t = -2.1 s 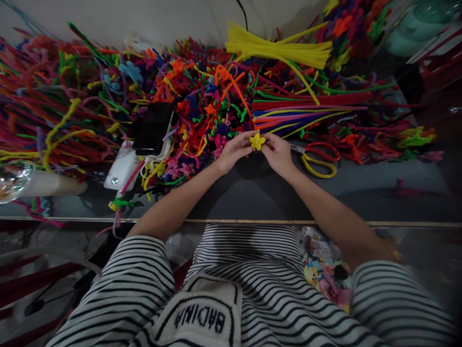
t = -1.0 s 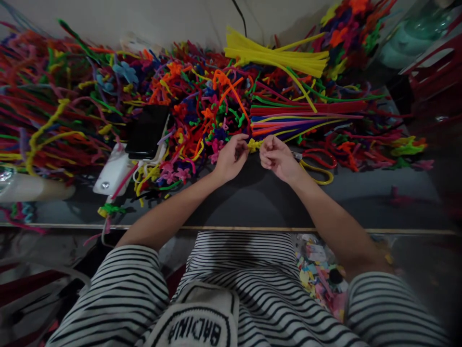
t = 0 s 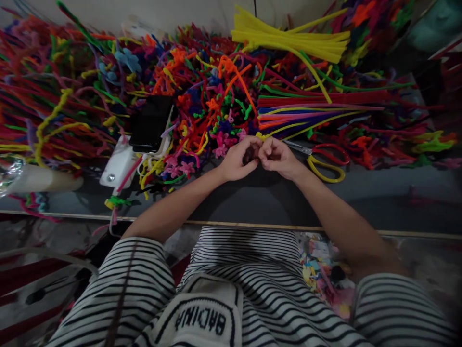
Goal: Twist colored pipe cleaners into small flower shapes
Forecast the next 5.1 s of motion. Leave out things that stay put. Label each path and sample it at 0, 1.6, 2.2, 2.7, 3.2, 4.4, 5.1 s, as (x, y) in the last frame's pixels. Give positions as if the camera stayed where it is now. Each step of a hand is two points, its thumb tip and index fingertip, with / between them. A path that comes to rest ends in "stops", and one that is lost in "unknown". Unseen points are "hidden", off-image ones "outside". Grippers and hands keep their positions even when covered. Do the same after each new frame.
red pipe cleaner: hidden hidden hidden hidden (301, 103) (263, 146) (259, 140)
left hand: (257, 162)/(262, 148) (255, 154)/(260, 149) (258, 154)/(262, 151) (258, 155)/(262, 155) (250, 140)/(256, 146) (263, 153)/(261, 155) (257, 144)/(261, 142)

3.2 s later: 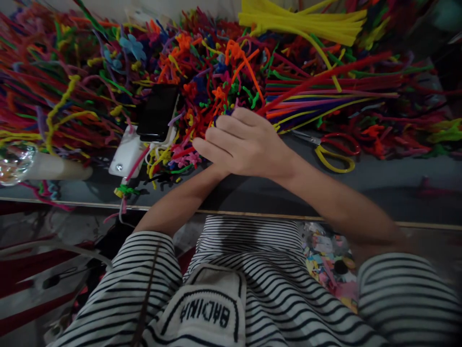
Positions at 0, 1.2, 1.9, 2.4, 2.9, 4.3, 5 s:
red pipe cleaner: (318, 79) (271, 134) (266, 128) (272, 123) (274, 123) (266, 151) (266, 142)
left hand: (257, 129)/(263, 136) (272, 140)/(268, 144) (264, 133)/(268, 131) (269, 134)/(274, 126) (270, 149)/(278, 125) (259, 148)/(266, 148) (263, 137)/(258, 151)
right hand: (201, 138)/(191, 145) (270, 128)/(268, 134) (266, 133)/(263, 140) (269, 127)/(268, 135) (274, 130)/(271, 135) (266, 154)/(265, 155) (268, 146)/(266, 152)

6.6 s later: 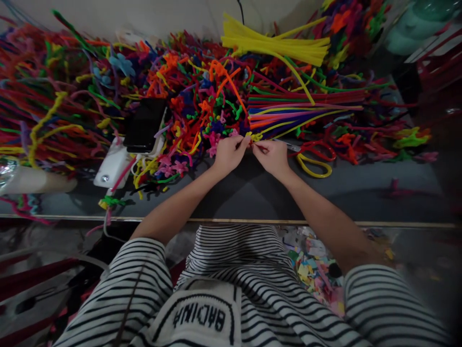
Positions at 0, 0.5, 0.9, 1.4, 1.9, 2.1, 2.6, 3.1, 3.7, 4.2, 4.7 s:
red pipe cleaner: (251, 143) (260, 135) (260, 135) (257, 138) (263, 140) (265, 139) (258, 139) (256, 143) (260, 159) (255, 149) (259, 150)
right hand: (252, 144)/(251, 152) (261, 137)/(259, 139) (261, 138)/(260, 141) (256, 141)/(255, 149) (273, 134)/(264, 132) (270, 130)/(266, 131) (259, 140)/(253, 141) (257, 143)/(261, 153) (258, 159)/(260, 160) (258, 148)/(256, 151) (252, 149)/(258, 155)

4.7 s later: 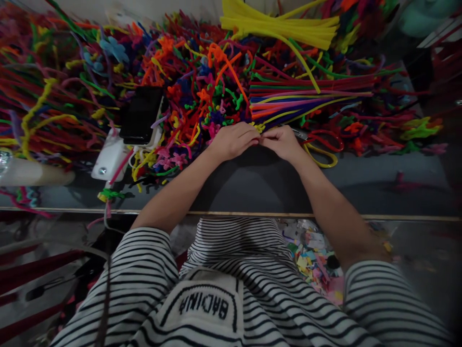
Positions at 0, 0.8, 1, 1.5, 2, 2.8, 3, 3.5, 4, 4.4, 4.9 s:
red pipe cleaner: (260, 142) (254, 140) (253, 141) (255, 138) (254, 143) (259, 134) (257, 132) (262, 134) (258, 137) (258, 135) (257, 139)
left hand: (257, 142)/(258, 137) (261, 132)/(251, 142) (261, 132)/(251, 141) (258, 130)/(252, 139) (265, 141)/(255, 146) (262, 129)/(255, 134) (261, 131)/(253, 135) (263, 138)/(253, 144) (264, 141)/(257, 146) (263, 137)/(256, 145) (251, 122)/(252, 113)
right hand: (253, 141)/(259, 147) (256, 142)/(257, 145) (255, 144)/(257, 145) (255, 138)/(257, 143) (254, 145)/(255, 146) (255, 131)/(261, 141) (259, 135)/(257, 142) (276, 123)/(266, 117) (259, 136)/(254, 135) (259, 138)/(254, 143) (256, 137)/(261, 143)

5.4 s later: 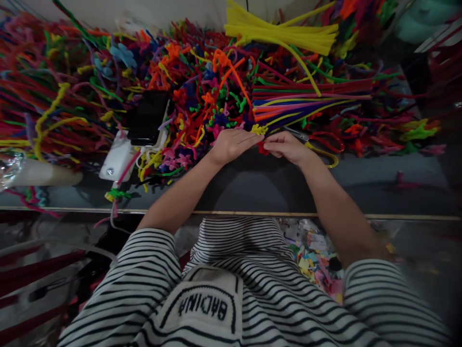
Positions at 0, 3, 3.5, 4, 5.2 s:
red pipe cleaner: (263, 148) (263, 138) (259, 145) (260, 152) (263, 154)
right hand: (259, 147)/(264, 153) (261, 136)/(264, 142) (257, 144)/(259, 148) (257, 151)/(260, 154) (259, 154)/(261, 157)

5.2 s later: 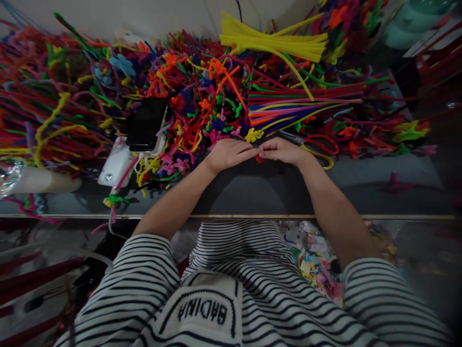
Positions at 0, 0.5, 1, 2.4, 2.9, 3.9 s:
red pipe cleaner: (259, 157) (256, 158) (255, 144) (256, 142) (253, 142) (257, 144)
left hand: (250, 154)/(257, 150) (253, 156)/(252, 156) (253, 143)/(250, 149) (256, 141)/(257, 141) (251, 137)/(253, 139) (257, 144)/(257, 144)
right hand: (255, 157)/(258, 161) (254, 160)/(256, 160) (256, 146)/(254, 147) (255, 144)/(254, 148) (255, 144)/(250, 145) (252, 134)/(251, 144)

